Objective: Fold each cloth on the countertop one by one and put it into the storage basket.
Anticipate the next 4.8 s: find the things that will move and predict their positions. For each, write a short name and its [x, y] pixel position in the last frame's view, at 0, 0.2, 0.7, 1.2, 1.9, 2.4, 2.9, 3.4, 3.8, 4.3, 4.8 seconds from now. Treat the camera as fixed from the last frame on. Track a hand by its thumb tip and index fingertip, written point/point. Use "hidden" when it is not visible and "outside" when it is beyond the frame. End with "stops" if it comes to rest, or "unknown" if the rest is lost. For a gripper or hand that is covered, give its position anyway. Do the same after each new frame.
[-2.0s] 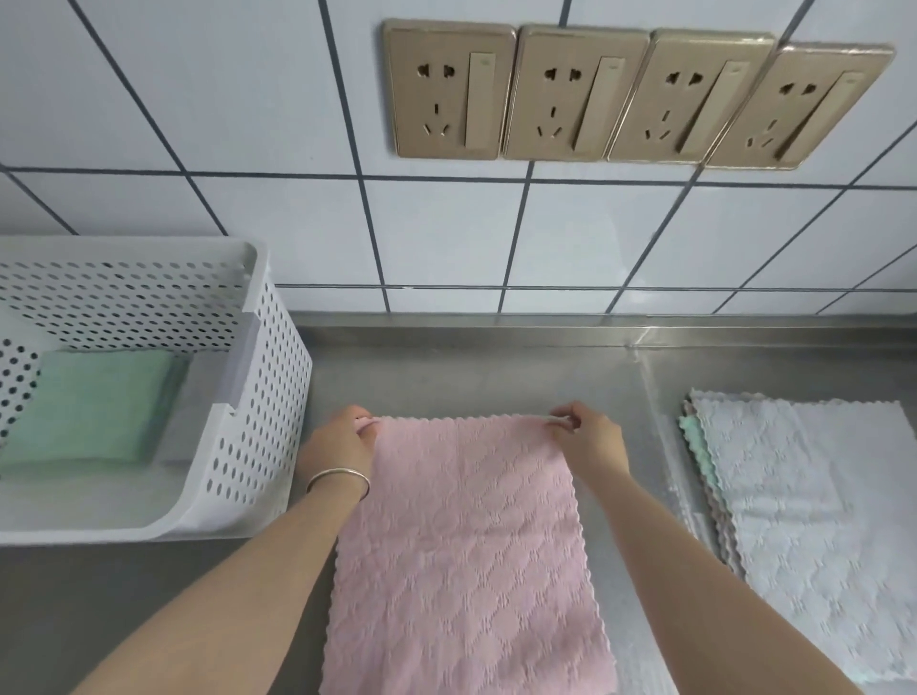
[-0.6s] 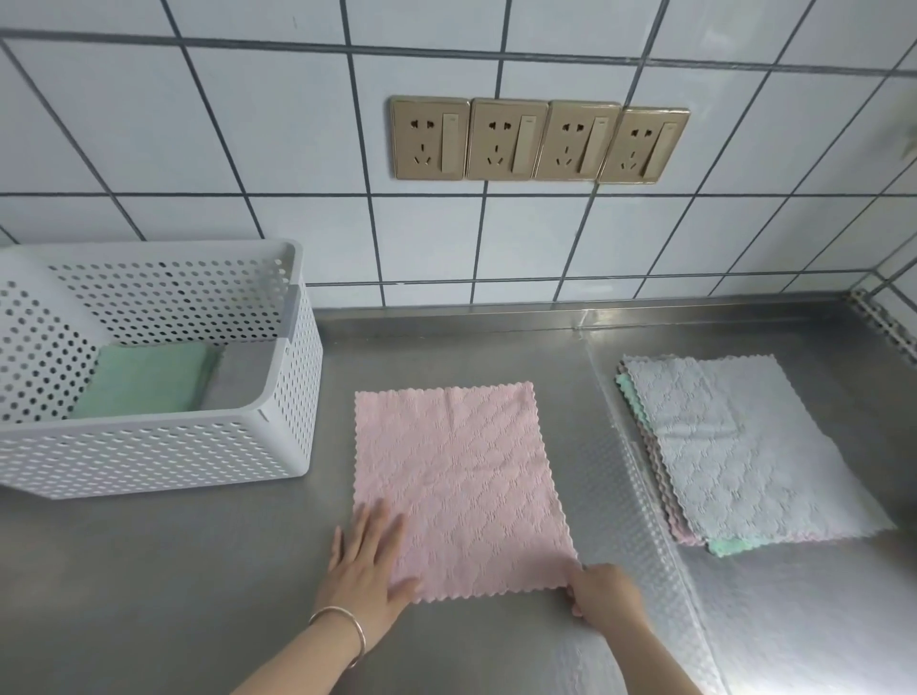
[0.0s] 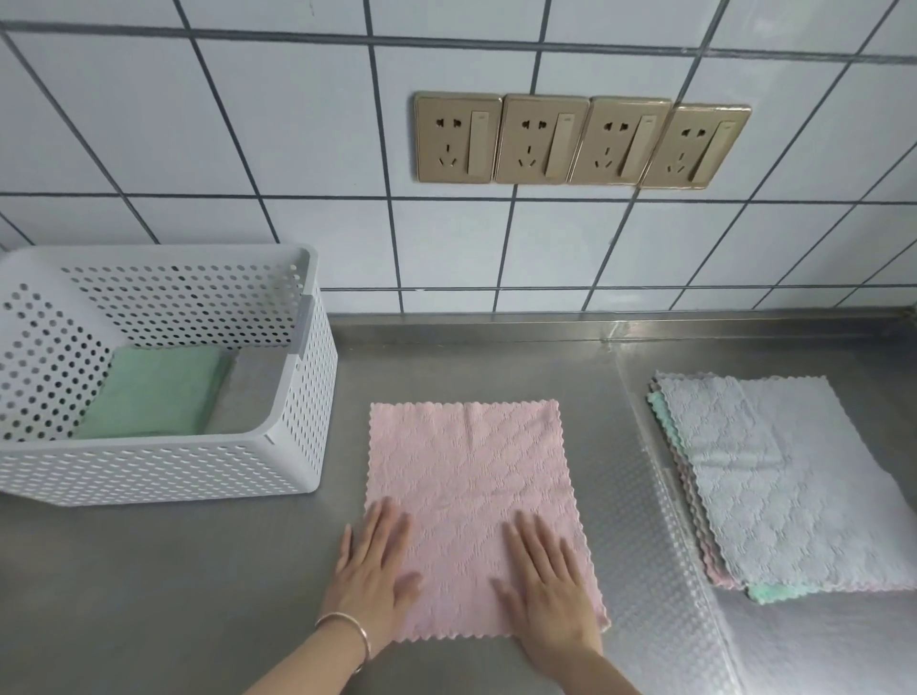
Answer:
pink and mint green cloth: [473, 510] [474, 512] [475, 513] [473, 511] [469, 542] [468, 580] [463, 550] stops
left hand: [409, 563]/[398, 510] [393, 565]/[376, 512] [433, 652]/[430, 575] [349, 637]/[392, 579] [358, 584]/[369, 597] [347, 569]/[349, 586] [350, 528]/[351, 548] [350, 522]/[335, 544] [347, 515]/[330, 544] [361, 581]/[373, 548] [413, 563]/[412, 531]
right hand: [504, 573]/[516, 527] [538, 586]/[555, 538] [523, 640]/[524, 601] [592, 605]/[549, 579] [589, 582]/[566, 583] [566, 567]/[581, 582] [549, 510]/[563, 528] [547, 506]/[557, 523] [548, 497]/[568, 495] [575, 560]/[587, 537] [522, 575]/[523, 525]

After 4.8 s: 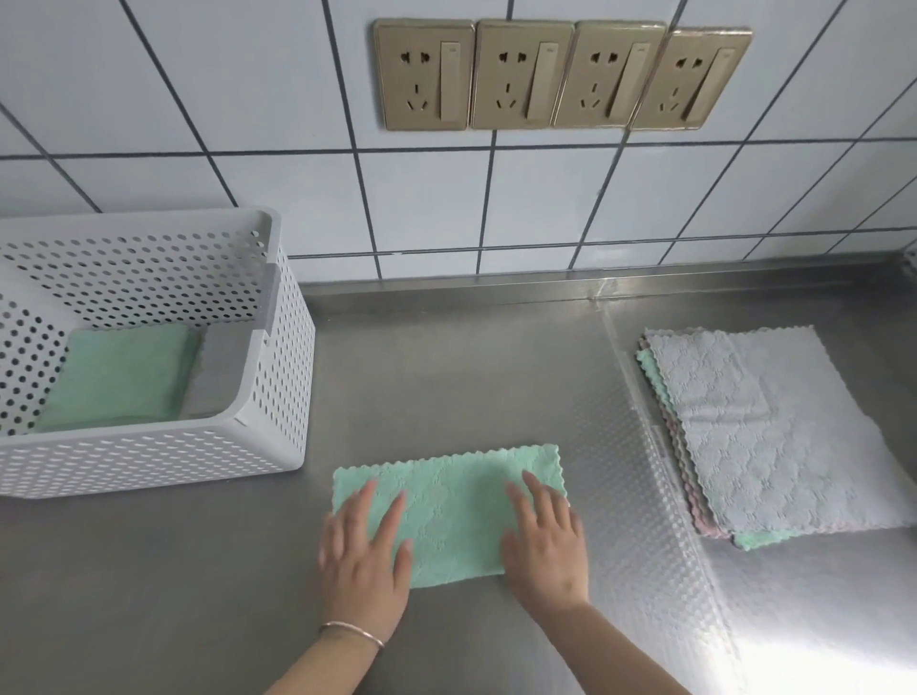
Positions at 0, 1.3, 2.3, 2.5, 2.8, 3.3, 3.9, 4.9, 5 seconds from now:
pink and mint green cloth: [451, 516] [470, 518] [403, 525] [397, 528] [398, 527] [390, 530] [388, 531] [399, 527] [400, 527]
left hand: [405, 535]/[402, 503] [469, 552]/[453, 496] [369, 492]/[370, 527] [354, 508]/[353, 533] [356, 512]/[349, 512] [338, 509]/[336, 516] [334, 510]/[330, 517] [404, 545]/[386, 491] [404, 540]/[386, 488]
right hand: [514, 539]/[514, 490] [554, 510]/[562, 493] [433, 590]/[414, 514] [432, 627]/[410, 526] [437, 625]/[412, 531] [442, 620]/[406, 532] [425, 618]/[411, 546] [415, 531]/[427, 488] [415, 538]/[424, 494]

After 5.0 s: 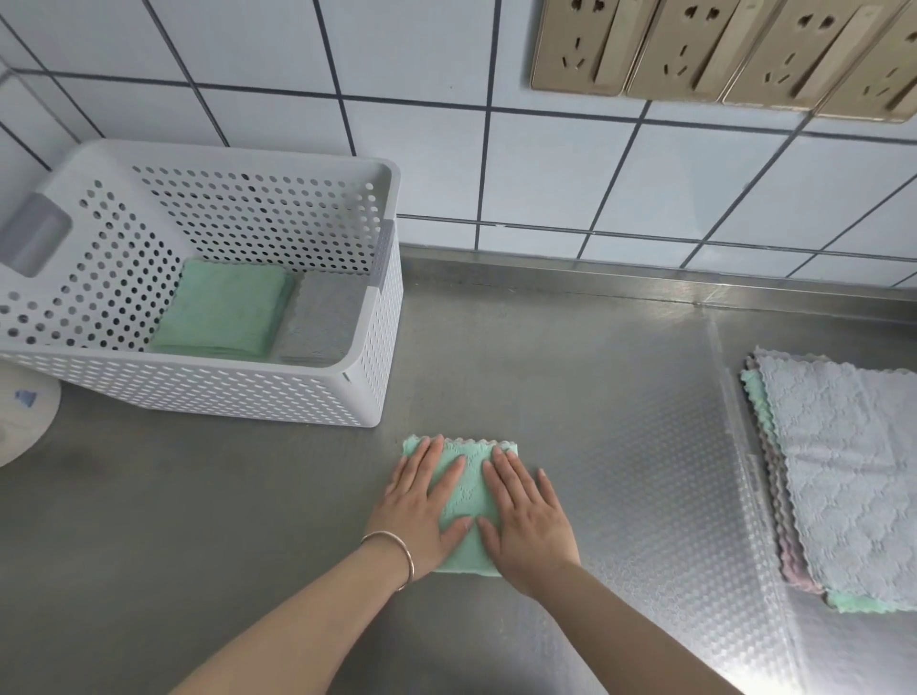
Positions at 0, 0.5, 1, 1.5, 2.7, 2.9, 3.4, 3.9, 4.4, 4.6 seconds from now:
pink and mint green cloth: [463, 503] [459, 508] [475, 572] [332, 442] [227, 297] [227, 302] [234, 306] [244, 310] [193, 308] [193, 308]
left hand: [466, 517]/[453, 461] [404, 507]/[402, 498] [438, 536]/[447, 551] [232, 385]/[233, 439] [164, 236]/[180, 245] [164, 247]/[172, 245] [220, 295]/[227, 263] [226, 330]/[238, 271] [215, 211]/[227, 225] [295, 250]/[289, 259]
right hand: [479, 518]/[490, 475] [518, 519]/[523, 497] [519, 546]/[501, 562] [409, 402]/[389, 433] [270, 291]/[265, 288] [270, 299]/[265, 295] [208, 303]/[229, 262] [237, 328]/[254, 270] [219, 213]/[241, 213] [342, 264]/[347, 292]

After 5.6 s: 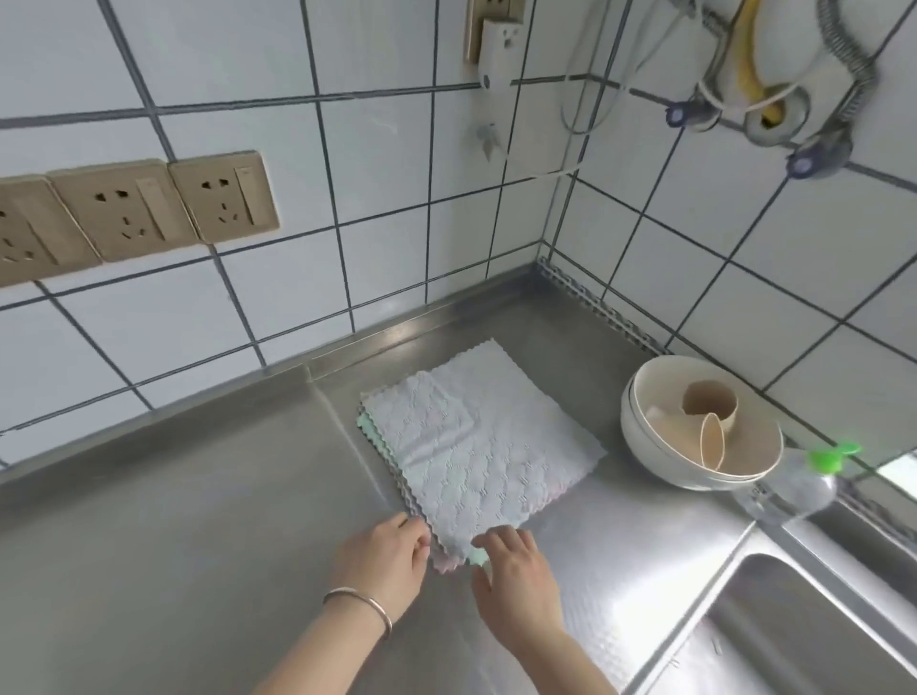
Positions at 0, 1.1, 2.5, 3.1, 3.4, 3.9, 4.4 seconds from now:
gray and purple cloth: [480, 437] [479, 431] [106, 611] [118, 601] [175, 661] [179, 671] [212, 658]
left hand: [419, 553]/[419, 551] [456, 510]/[453, 517] outside outside outside outside [16, 627]/[13, 630]
right hand: [467, 603]/[465, 576] [487, 545]/[482, 515] [200, 454]/[226, 457] [314, 602]/[272, 616] outside/[314, 690] [268, 590]/[281, 589] [296, 495]/[303, 502]

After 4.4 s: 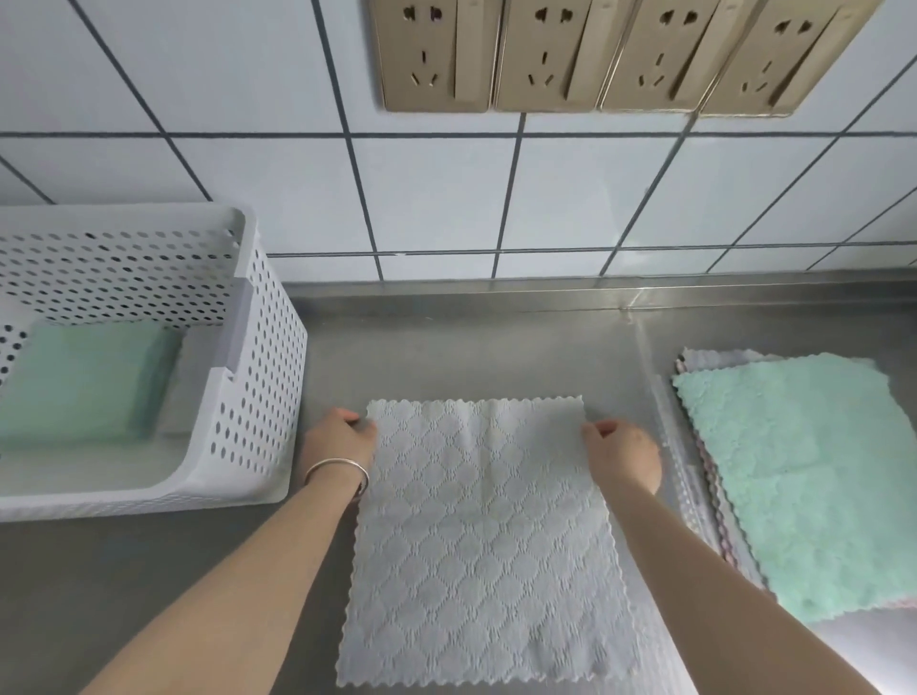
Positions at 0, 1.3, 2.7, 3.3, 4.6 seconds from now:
gray and purple cloth: [484, 527] [481, 529] [480, 535] [481, 532] [479, 611]
left hand: [365, 418]/[357, 415] [418, 457]/[389, 412] [394, 667]/[375, 610] outside/[377, 645] [342, 593]/[356, 582]
right hand: [591, 426]/[589, 434] [537, 462]/[563, 423] [598, 659]/[610, 603] [618, 651]/[597, 629] [598, 580]/[602, 583]

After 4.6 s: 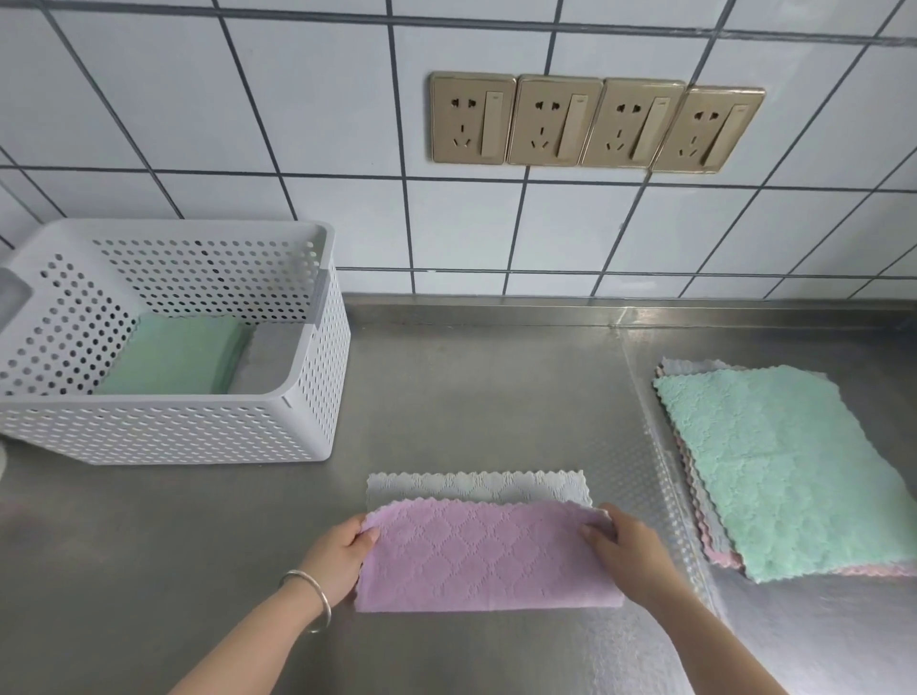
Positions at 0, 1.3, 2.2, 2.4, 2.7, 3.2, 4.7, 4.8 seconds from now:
gray and purple cloth: [487, 552] [485, 531] [484, 531] [483, 531] [482, 532] [486, 530] [444, 528] [439, 529]
left hand: [375, 525]/[387, 518] [379, 528]/[394, 510] [441, 567]/[440, 518] [469, 567]/[458, 516] [436, 553]/[426, 503] [483, 550]/[464, 502] [419, 506]/[413, 540] [407, 510]/[397, 541]
right hand: [587, 528]/[591, 533] [604, 517]/[619, 511] [535, 568]/[533, 532] [487, 564]/[494, 522] [538, 555]/[558, 520] [591, 535]/[612, 504] [460, 588]/[441, 559] [464, 602]/[447, 538]

